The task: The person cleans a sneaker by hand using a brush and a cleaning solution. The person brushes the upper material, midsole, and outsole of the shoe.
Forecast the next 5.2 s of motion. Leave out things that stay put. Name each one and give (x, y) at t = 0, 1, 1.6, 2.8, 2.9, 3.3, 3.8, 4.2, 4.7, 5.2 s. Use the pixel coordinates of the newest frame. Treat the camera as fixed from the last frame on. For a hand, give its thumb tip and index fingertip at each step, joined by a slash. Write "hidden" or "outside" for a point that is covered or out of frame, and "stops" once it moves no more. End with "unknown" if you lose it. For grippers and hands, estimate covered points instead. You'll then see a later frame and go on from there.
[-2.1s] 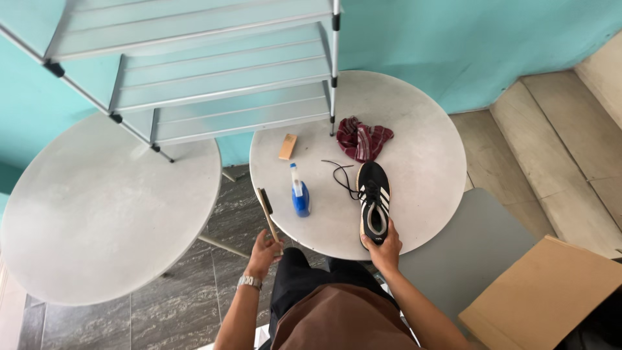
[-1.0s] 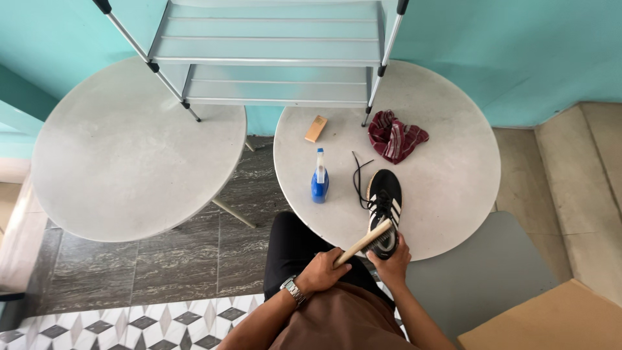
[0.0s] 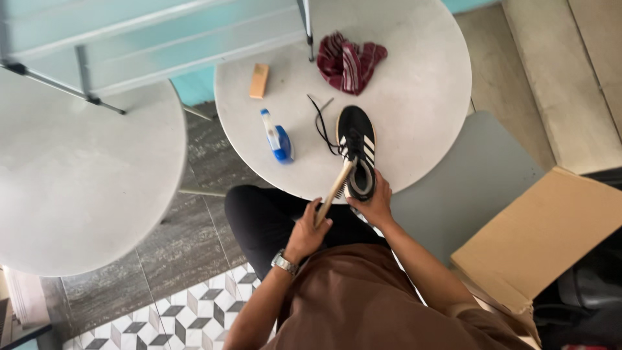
black sneaker with white stripes: (357, 151) (349, 175) (357, 151) (365, 153) (364, 151) (365, 140) (426, 83) (436, 115) (373, 139) (369, 170)
long wooden-handled brush: (335, 191) (341, 168) (326, 182) (328, 199) (328, 200) (328, 199) (310, 160) (309, 159) (304, 146) (329, 185)
left hand: (330, 221)/(319, 201) (326, 189)/(332, 171) (313, 209)/(311, 190) (317, 224)/(316, 206) (318, 224)/(316, 206) (318, 225)/(315, 207) (309, 202)/(303, 177) (308, 209)/(299, 177) (313, 194)/(308, 164) (329, 212)/(322, 201)
right hand: (348, 203)/(376, 171) (355, 222)/(373, 187) (385, 190)/(365, 169) (388, 188)/(368, 201) (382, 184)/(355, 190) (374, 172)/(367, 174) (406, 171)/(408, 142) (403, 198)/(386, 171) (386, 205)/(377, 173) (379, 210)/(373, 209)

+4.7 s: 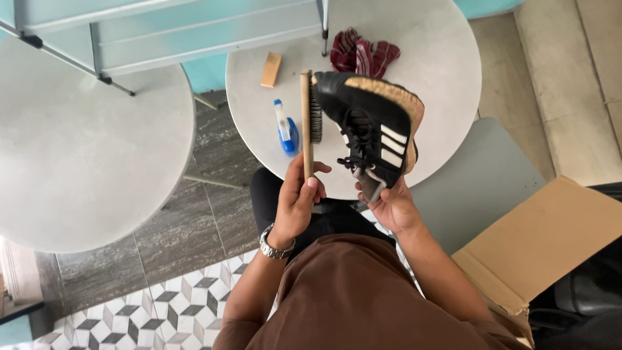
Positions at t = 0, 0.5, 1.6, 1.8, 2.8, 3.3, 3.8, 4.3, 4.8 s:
black sneaker with white stripes: (374, 126) (366, 159) (365, 165) (365, 164) (362, 164) (361, 165) (364, 164) stops
long wooden-handled brush: (309, 128) (326, 172) (328, 156) stops
blue spray bottle: (287, 132) (287, 132) (287, 132) (287, 132) (292, 146) (308, 165) (307, 164) (307, 164) (315, 159)
left hand: (315, 178)/(311, 148) (325, 199)/(319, 188) (301, 179)/(282, 160) (299, 160)/(267, 139) (301, 152)/(288, 128) (307, 182)/(317, 156) (307, 181)/(313, 157) (308, 180)/(314, 157) (323, 171)/(320, 147)
right hand: (385, 191)/(377, 160) (374, 199)/(368, 198) (369, 200)/(364, 205) (368, 199)/(364, 205) (366, 198)/(364, 206) (366, 198)/(363, 205) (370, 196)/(365, 205) (375, 193)/(362, 201) (378, 191)/(362, 201)

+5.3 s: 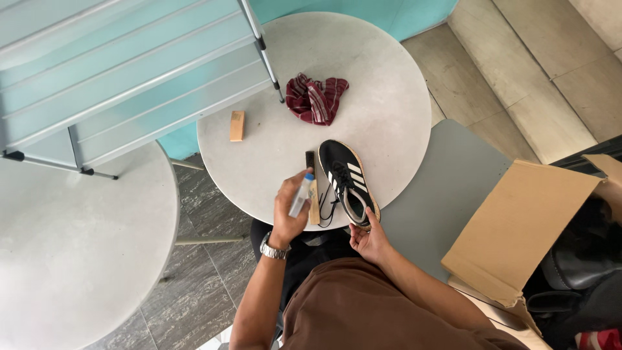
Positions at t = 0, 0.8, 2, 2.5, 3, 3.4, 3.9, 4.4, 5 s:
blue spray bottle: (302, 194) (304, 191) (311, 210) (314, 217) (327, 222) (329, 217) (321, 212) (318, 212) (263, 174)
left hand: (305, 199)/(306, 172) (312, 198)/(310, 178) (314, 216)/(316, 204) (316, 229)/(321, 215) (328, 229)/(337, 213) (329, 228)/(335, 210) (325, 224)/(326, 208) (322, 221)/(324, 203) (270, 172)/(258, 159)

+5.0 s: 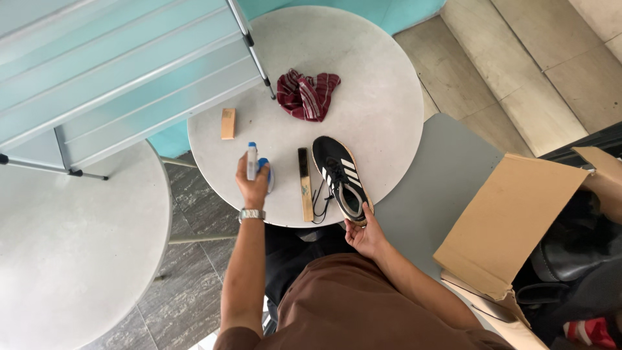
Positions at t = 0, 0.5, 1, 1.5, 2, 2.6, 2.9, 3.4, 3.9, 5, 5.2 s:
black sneaker with white stripes: (342, 179) (339, 177) (334, 177) (331, 173) (327, 148) (320, 150) (339, 127) (330, 122) (358, 93) (323, 124) (321, 125)
long wooden-handled brush: (305, 185) (305, 185) (296, 186) (294, 205) (298, 194) (266, 176) (273, 180) (306, 206) (313, 209) (298, 173) (296, 174)
left hand: (266, 166)/(254, 153) (288, 214)/(274, 200) (312, 222)/(296, 203) (310, 245)/(308, 241) (320, 232)/(307, 209) (301, 209)/(291, 188) (311, 218)/(301, 197) (313, 242)/(323, 219) (331, 261)/(332, 223) (311, 223)/(305, 191) (310, 221)/(303, 192)
right hand: (366, 203)/(350, 217) (369, 202)/(352, 215) (365, 203)/(350, 215) (357, 203)/(350, 207) (357, 200)/(338, 203) (353, 205)/(334, 208) (367, 188)/(349, 182) (378, 172)/(391, 127) (382, 152)/(366, 149) (357, 172)/(340, 173) (355, 174)/(337, 176)

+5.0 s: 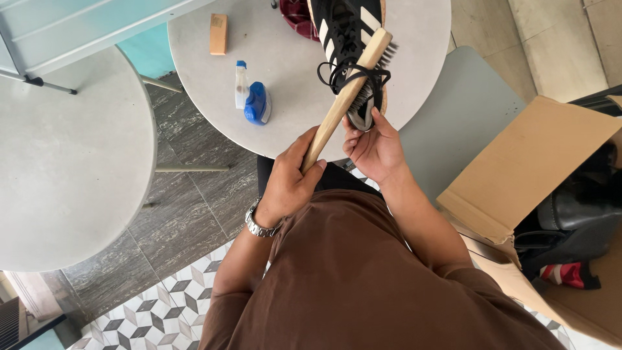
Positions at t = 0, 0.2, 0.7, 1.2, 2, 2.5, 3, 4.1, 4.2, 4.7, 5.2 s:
black sneaker with white stripes: (348, 39) (345, 41) (353, 41) (347, 54) (363, 58) (366, 53) (361, 56) (315, 116) stops
long wooden-handled brush: (347, 97) (339, 98) (338, 114) (317, 113) (309, 122) (321, 136) (344, 130) (302, 155) (304, 155) (286, 170) (254, 157)
left hand: (322, 163)/(318, 125) (320, 161)/(314, 126) (311, 169)/(306, 132) (273, 150)/(294, 115) (266, 167)/(273, 136) (320, 169)/(325, 165) (315, 173)/(325, 144) (286, 192)/(287, 164) (285, 190)/(290, 166) (269, 197)/(272, 176) (245, 197)/(237, 173)
right hand: (376, 108)/(357, 107) (374, 110)/(353, 110) (378, 104)/(360, 109) (370, 111)/(351, 113) (381, 115)/(357, 117) (382, 112)/(356, 114) (379, 111)/(368, 118) (364, 156)/(378, 146) (363, 149)/(375, 130) (337, 140)/(332, 136) (306, 134)/(297, 112)

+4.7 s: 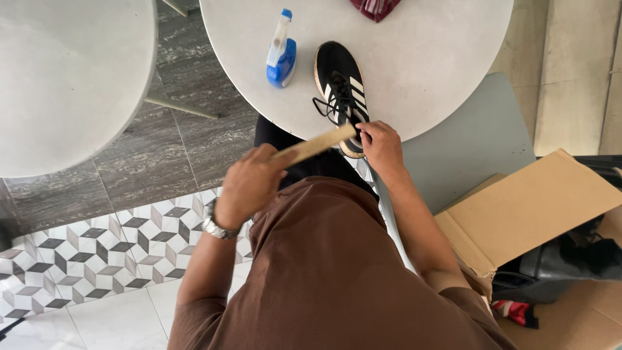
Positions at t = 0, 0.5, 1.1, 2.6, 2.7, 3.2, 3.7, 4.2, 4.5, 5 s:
black sneaker with white stripes: (342, 96) (342, 96) (340, 102) (349, 88) (349, 90) (349, 97) (406, 88) (405, 71) (507, 56) (484, 65)
long wooden-handled brush: (311, 148) (282, 125) (288, 126) (332, 145) (332, 145) (304, 136) (348, 122) (365, 74) (361, 145) (370, 126)
left hand: (284, 171)/(294, 150) (260, 164)/(259, 136) (264, 164)/(265, 136) (309, 173)/(315, 150) (310, 173)/(315, 150) (283, 168)/(284, 146) (326, 166)/(327, 139) (334, 141)/(343, 103) (328, 184)/(344, 158) (334, 173)/(348, 145)
right hand: (362, 131)/(359, 125) (330, 115)/(329, 90) (362, 132)/(357, 130) (372, 121)/(368, 114) (367, 124)/(368, 115) (346, 143)/(356, 129) (394, 122)/(399, 109) (384, 124)/(387, 106) (448, 109)/(467, 87) (424, 126)/(432, 110)

